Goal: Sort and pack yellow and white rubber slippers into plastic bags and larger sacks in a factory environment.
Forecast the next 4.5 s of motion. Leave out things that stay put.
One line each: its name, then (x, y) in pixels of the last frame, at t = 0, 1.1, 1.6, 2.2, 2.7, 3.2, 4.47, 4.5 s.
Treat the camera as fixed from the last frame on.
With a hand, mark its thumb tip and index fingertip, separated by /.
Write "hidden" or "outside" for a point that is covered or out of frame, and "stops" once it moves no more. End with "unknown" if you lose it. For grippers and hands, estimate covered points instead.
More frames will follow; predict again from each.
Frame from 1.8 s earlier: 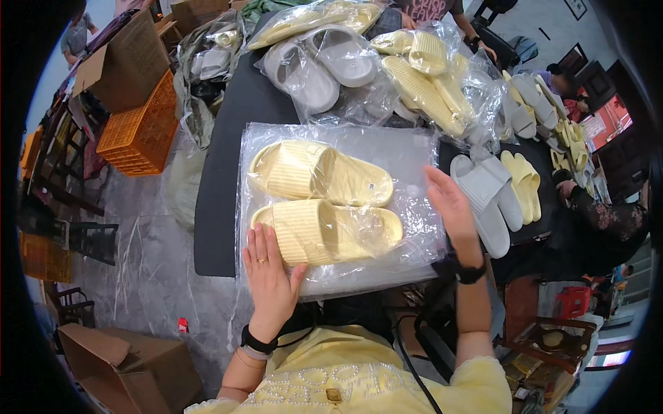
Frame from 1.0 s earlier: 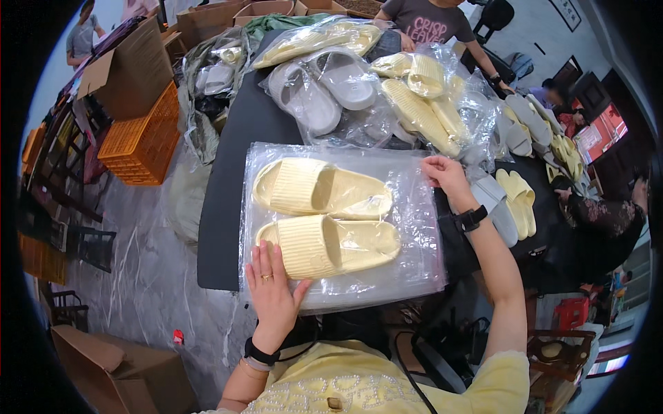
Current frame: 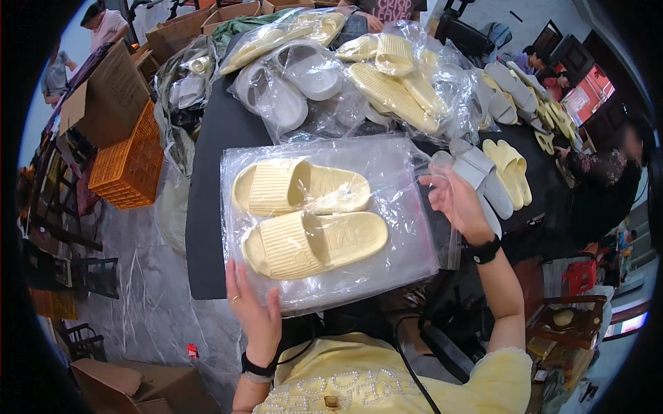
pair of yellow slippers: (308, 217) (308, 217) (308, 217) (308, 214) (314, 192) (311, 205) (328, 188) (337, 184)
clear plastic bag: (331, 217) (326, 222) (336, 219) (330, 213) (328, 205) (323, 219) (316, 219) (316, 218)
left hand: (281, 289)/(245, 262) (250, 324)/(242, 294) (286, 273)/(247, 244) (284, 273)/(249, 244) (293, 274)/(253, 243) (286, 272)/(248, 239) (297, 267)/(270, 239) (297, 267)/(268, 239)
right hand: (447, 163)/(431, 167) (424, 242)/(418, 235) (416, 252)/(401, 232) (320, 234)/(300, 201) (324, 213)/(311, 201) (320, 210)/(307, 199) (336, 180)/(338, 174) (347, 173)/(349, 168)

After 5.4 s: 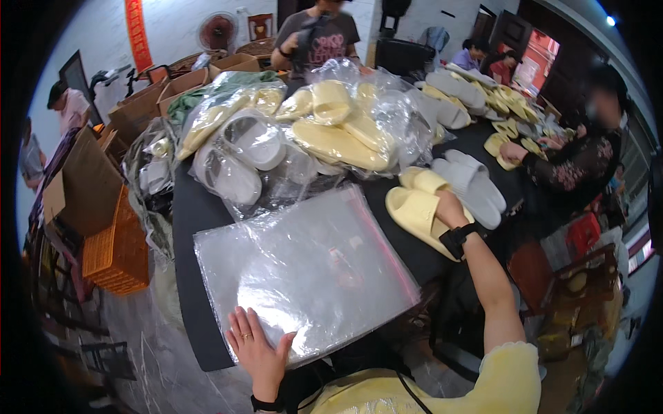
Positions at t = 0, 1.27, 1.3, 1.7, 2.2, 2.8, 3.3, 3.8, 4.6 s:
pair of grey-white slippers: (240, 155) (229, 164) (225, 167) (239, 155) (275, 286) (283, 292) (406, 220) (254, 314) (309, 270)
clear plastic bag: (243, 160) (245, 165) (241, 168) (264, 153) (302, 259) (308, 271) (315, 270) (300, 275) (300, 275)
left hand: (290, 334)/(246, 313) (300, 333)/(256, 314) (298, 333)/(254, 314) (303, 332)/(260, 312) (290, 332)/(251, 312) (263, 319)/(233, 298) (288, 321)/(243, 297) (284, 336)/(259, 314) (290, 319)/(247, 299)
right hand: (427, 200)/(430, 198) (232, 168)/(238, 147) (229, 167)/(233, 145) (255, 147)/(258, 140) (318, 264)/(309, 258) (310, 282)/(302, 272) (430, 216)/(423, 206) (278, 312)/(276, 294) (334, 257)/(339, 247)

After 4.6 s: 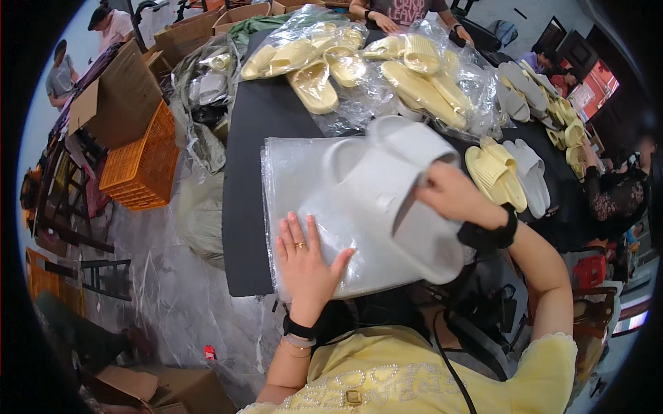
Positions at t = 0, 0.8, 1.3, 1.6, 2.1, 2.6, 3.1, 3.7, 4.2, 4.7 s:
pair of grey-white slippers: (399, 197) (466, 201) (499, 173) stops
pair of yellow slippers: (427, 91) (427, 91) (427, 91) (427, 91) (480, 83) (364, 168) (345, 198) (344, 196) (335, 198) (359, 202)
clear plastic bag: (435, 89) (435, 89) (435, 89) (435, 89) (489, 76) (385, 161) (361, 198) (354, 194) (346, 199) (363, 207)
left hand: (348, 250)/(308, 220) (340, 251)/(304, 217) (340, 254)/(301, 221) (341, 252)/(300, 221) (344, 254)/(304, 223) (342, 255)/(325, 229) (345, 257)/(328, 233) (345, 257)/(329, 233) (347, 256)/(329, 229) (272, 244)/(272, 229)
right hand: (418, 193)/(421, 185) (467, 211)/(467, 200) (508, 177)/(509, 173) (468, 148)/(474, 125) (549, 30)/(531, 28) (524, 62)/(499, 47) (455, 177)/(434, 177) (423, 177)/(418, 171) (348, 201)/(343, 185) (379, 204)/(363, 190)

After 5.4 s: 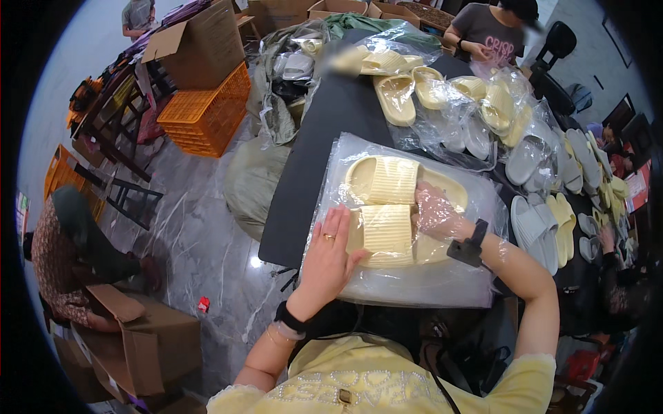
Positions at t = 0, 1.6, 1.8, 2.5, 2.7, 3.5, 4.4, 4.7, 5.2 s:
pair of yellow slippers: (399, 212) (506, 258) (500, 242) (456, 235) (466, 244) (483, 243) (519, 224) stops
left hand: (360, 253)/(346, 211) (367, 254)/(352, 218) (368, 254)/(351, 218) (356, 251)/(342, 219) (352, 251)/(336, 220) (350, 256)/(336, 221) (355, 260)/(338, 224) (357, 262)/(339, 227) (353, 262)/(333, 226)
right hand: (406, 213)/(403, 198) (506, 269)/(504, 258) (516, 250)/(511, 243) (464, 231)/(472, 235) (474, 239)/(480, 242) (491, 242)/(497, 245) (515, 197)/(512, 196) (539, 169)/(554, 167) (540, 143)/(549, 152)

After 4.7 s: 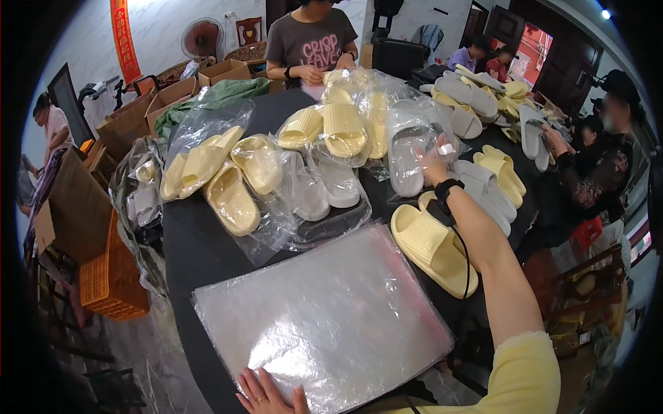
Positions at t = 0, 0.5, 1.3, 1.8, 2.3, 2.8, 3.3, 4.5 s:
pair of grey-white slippers: (417, 148) (408, 138) (389, 128) (318, 352) (312, 350) (303, 334) (301, 336) (296, 371)
clear plastic bag: (417, 150) (409, 146) (383, 132) (317, 347) (306, 352) (297, 341) (299, 340) (301, 306)
left hand: (299, 388)/(260, 371) (295, 393)/(254, 375) (296, 388)/(258, 373) (260, 394)/(245, 380) (296, 393)/(261, 373) (301, 401)/(260, 380) (309, 388)/(260, 369) (317, 399)/(290, 377)
right hand: (420, 148)/(435, 134) (406, 125)/(421, 123) (416, 141)/(417, 122) (358, 355)/(330, 342) (361, 332)/(328, 306) (357, 321)/(320, 314) (336, 327)/(301, 304) (343, 372)/(328, 366)

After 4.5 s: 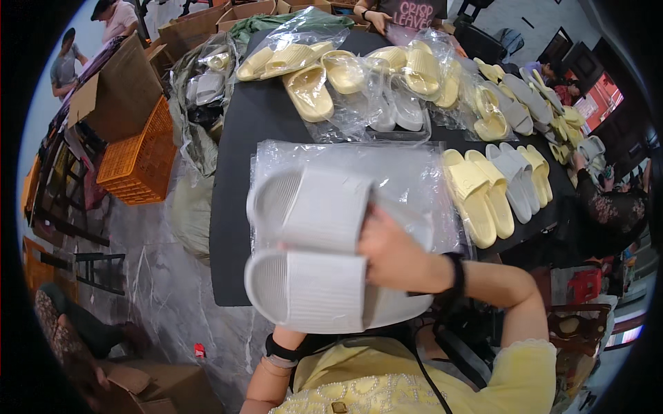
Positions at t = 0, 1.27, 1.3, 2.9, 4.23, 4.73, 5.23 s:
pair of grey-white slippers: (326, 248) (372, 248) (379, 245) (495, 183) stops
clear plastic bag: (352, 191) (344, 206) stops
bagged pair of yellow slippers: (324, 85) (324, 85) (324, 85) (324, 85) (390, 177) (353, 186) (291, 201)
left hand: (322, 298)/(306, 267) (342, 286)/(303, 244) (341, 286)/(301, 244) (326, 318)/(303, 265) (476, 167)/(473, 150) (307, 267)/(284, 251) (236, 301)/(231, 301)
right hand: (367, 266)/(356, 254) (392, 252)/(388, 243) (398, 251)/(395, 243) (364, 183)/(343, 185) (403, 164)/(363, 164) (405, 151)/(360, 150) (359, 218)/(325, 218)

